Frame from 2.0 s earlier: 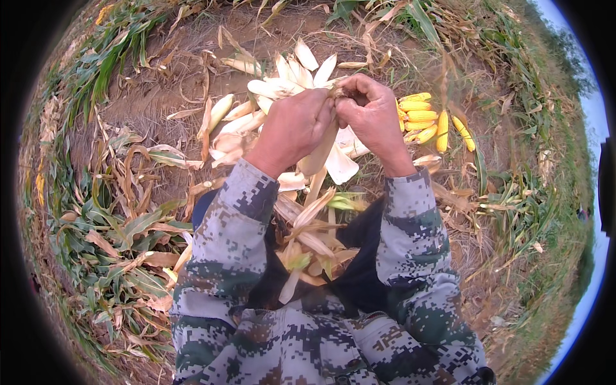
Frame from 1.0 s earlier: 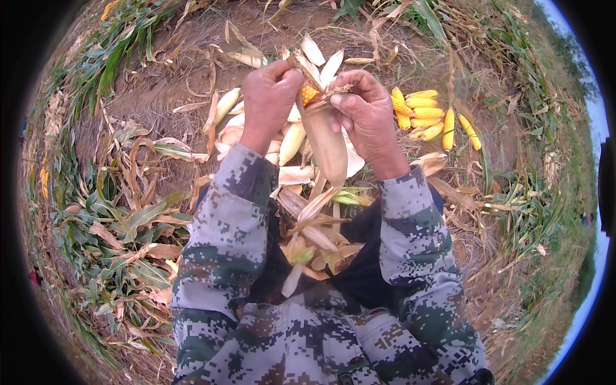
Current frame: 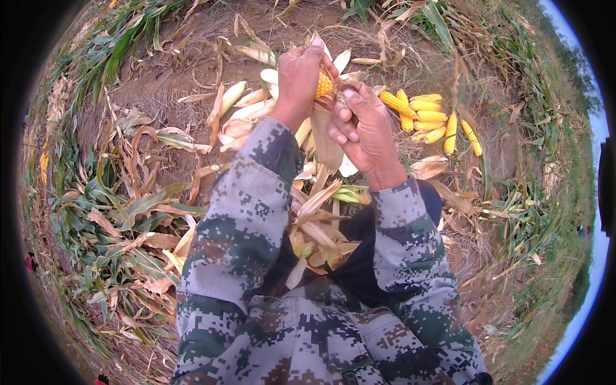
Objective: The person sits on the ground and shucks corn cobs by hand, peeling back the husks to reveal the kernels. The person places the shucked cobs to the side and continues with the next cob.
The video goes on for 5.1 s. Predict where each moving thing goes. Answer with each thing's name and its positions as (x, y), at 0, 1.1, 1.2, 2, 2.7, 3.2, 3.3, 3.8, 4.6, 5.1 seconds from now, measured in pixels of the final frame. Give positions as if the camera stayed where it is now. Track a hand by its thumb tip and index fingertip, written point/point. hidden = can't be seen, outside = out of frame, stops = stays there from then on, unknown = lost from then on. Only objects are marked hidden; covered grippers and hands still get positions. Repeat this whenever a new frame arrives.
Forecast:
yellow corn cob: (326, 117) (295, 99) (294, 99) (340, 99) (365, 79) (389, 76) (404, 82) (408, 91) (363, 106) (381, 99)
pale dry corn husk: (327, 138) (324, 173) (324, 171) (342, 171) (345, 129) (373, 150) (380, 152) (375, 176) (371, 194) (367, 195)
left hand: (319, 42)/(327, 61) (263, 31)/(275, 45) (265, 30)/(276, 45) (307, 41)/(328, 52) (296, 40)/(310, 52) (361, 66)/(368, 102) (390, 102)/(387, 141) (364, 91)/(382, 115) (337, 86)/(335, 87) (320, 80)/(319, 87)
right hand: (348, 92)/(340, 87) (331, 247)/(333, 230) (328, 250)/(332, 226) (328, 100)/(345, 77) (397, 59)/(365, 51) (422, 54)/(393, 52) (441, 65)/(414, 58) (441, 62)/(409, 58) (375, 65)/(345, 74) (410, 58)/(371, 61)

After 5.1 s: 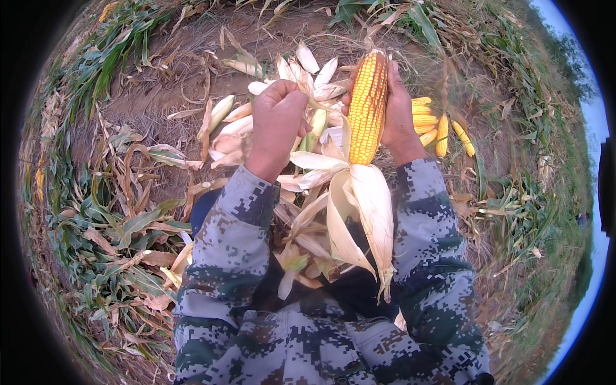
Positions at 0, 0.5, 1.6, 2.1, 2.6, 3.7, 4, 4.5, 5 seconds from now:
yellow corn cob: (368, 108) (405, 96) (335, 102) (339, 109) (339, 108) (309, 105) (320, 123) (310, 125) (309, 127)
pale dry corn husk: (359, 207) (363, 178) (315, 210) (334, 220) (323, 220) (321, 202) (321, 207) (320, 217) (318, 227)
left hand: (304, 94)/(303, 101) (264, 102)/(264, 108) (342, 117)/(321, 67) (351, 123)/(326, 66) (355, 114)/(328, 68) (283, 78)/(320, 72) (310, 97)/(320, 71) (286, 79)/(310, 83) (287, 77)/(318, 75)
right hand: (395, 64)/(355, 70) (442, 72)/(410, 61) (348, 70)/(332, 69) (373, 66)/(348, 66) (367, 66)/(350, 64) (357, 74)/(341, 82) (334, 84)/(318, 83) (343, 83)/(330, 97) (328, 89)/(320, 96)

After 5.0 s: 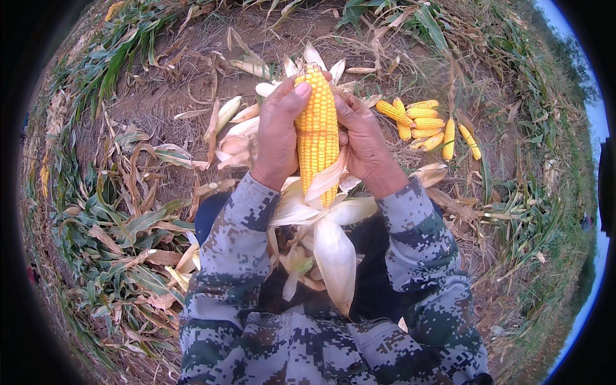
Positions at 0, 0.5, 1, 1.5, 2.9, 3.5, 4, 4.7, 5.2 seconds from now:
yellow corn cob: (318, 133) (256, 96) (283, 93) (246, 106) (417, 88) (447, 143) stops
pale dry corn husk: (325, 231) (286, 174) (306, 177) (286, 197) (312, 204) (312, 204) (312, 204) hidden hidden
left hand: (296, 82)/(327, 79) (204, 58)/(230, 55) (239, 58)/(253, 57) (232, 59)/(244, 60) (283, 77)/(279, 72) (289, 76)/(290, 72) (280, 67)/(283, 66) (269, 62)/(275, 66) (270, 67)/(273, 66)
right hand: (337, 93)/(328, 100) (311, 163)/(315, 168) (310, 124)/(314, 116) (277, 167)/(280, 155) (429, 84)/(418, 87) (377, 89)/(371, 91) (337, 127)/(339, 125) (322, 202)/(327, 201) (316, 175)/(323, 177)

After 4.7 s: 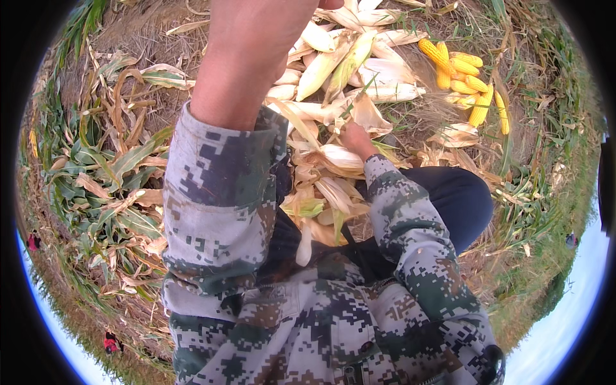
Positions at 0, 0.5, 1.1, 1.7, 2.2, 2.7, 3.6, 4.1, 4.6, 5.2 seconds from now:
corn ear in greenish husk: (351, 63) (351, 63) (356, 54) (389, 31) (380, 84) (368, 84) (440, 27) (498, 54) (495, 60) (460, 56)
greenish outer corn husk: hidden hidden hidden (380, 31) (369, 80) (360, 81) outside (418, 78) (310, 72) (192, 226)
left hand: outside outside outside outside (345, 18)/(360, 5) (322, 47)/(319, 35) (385, 27)/(387, 21) (362, 98)/(356, 77) (212, 111)/(201, 93) (165, 173)/(129, 143)
right hand: (338, 134)/(342, 133) (336, 104)/(344, 106) (343, 79)/(342, 82) (434, 134)/(397, 80) (403, 157)/(388, 130) (390, 138)/(384, 111) (471, 82)/(417, 63) (518, 75)/(485, 48) (504, 57)/(465, 41) (457, 56)/(427, 63)

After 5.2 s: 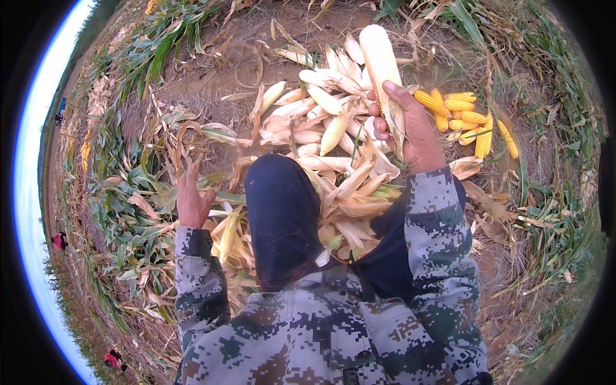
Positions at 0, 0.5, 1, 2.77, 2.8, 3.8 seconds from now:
corn ear in greenish husk: (384, 82) (357, 111) (369, 97) (391, 97) (390, 97) (399, 99)
left hand: (215, 192)/(193, 164) (330, 106)/(331, 82) (352, 125)/(338, 106) (363, 124)/(356, 99) (362, 124)/(355, 99) (387, 145)/(376, 120)
right hand: (387, 83)/(376, 97) (388, 84)/(353, 104) (411, 72)/(400, 82) (442, 75)/(433, 78) (441, 76)/(433, 79) (447, 79)/(434, 80)

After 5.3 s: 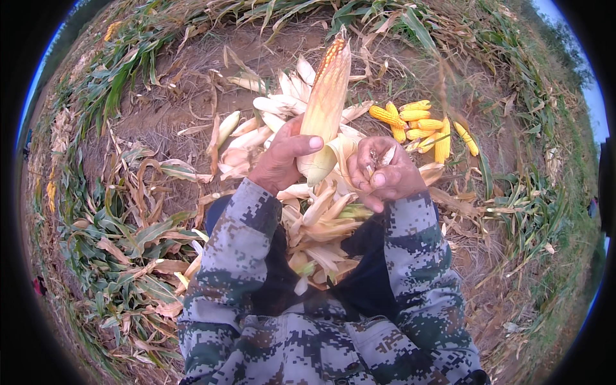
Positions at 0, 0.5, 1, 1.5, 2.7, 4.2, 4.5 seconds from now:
corn ear in greenish husk: (325, 106) (287, 99) (345, 147) (359, 139) (286, 116) (334, 156) (320, 135)
thin pale husk leaf: (344, 157) (319, 258) (337, 252) (337, 252) hidden hidden hidden
thin pale husk leaf: hidden hidden hidden (375, 133) (321, 263) (316, 268) (316, 268)
left hand: (319, 131)/(330, 116) (289, 104)/(301, 106) (342, 156)/(346, 157) (369, 162)/(357, 141) (256, 86)/(287, 94) (327, 120)/(350, 130) (310, 110)/(330, 122)
right hand: (373, 185)/(363, 172) (316, 260)/(311, 247) (398, 94)/(371, 93) (398, 100)/(384, 104) (306, 247)/(305, 235) (363, 126)/(361, 127) (315, 210)/(317, 205)

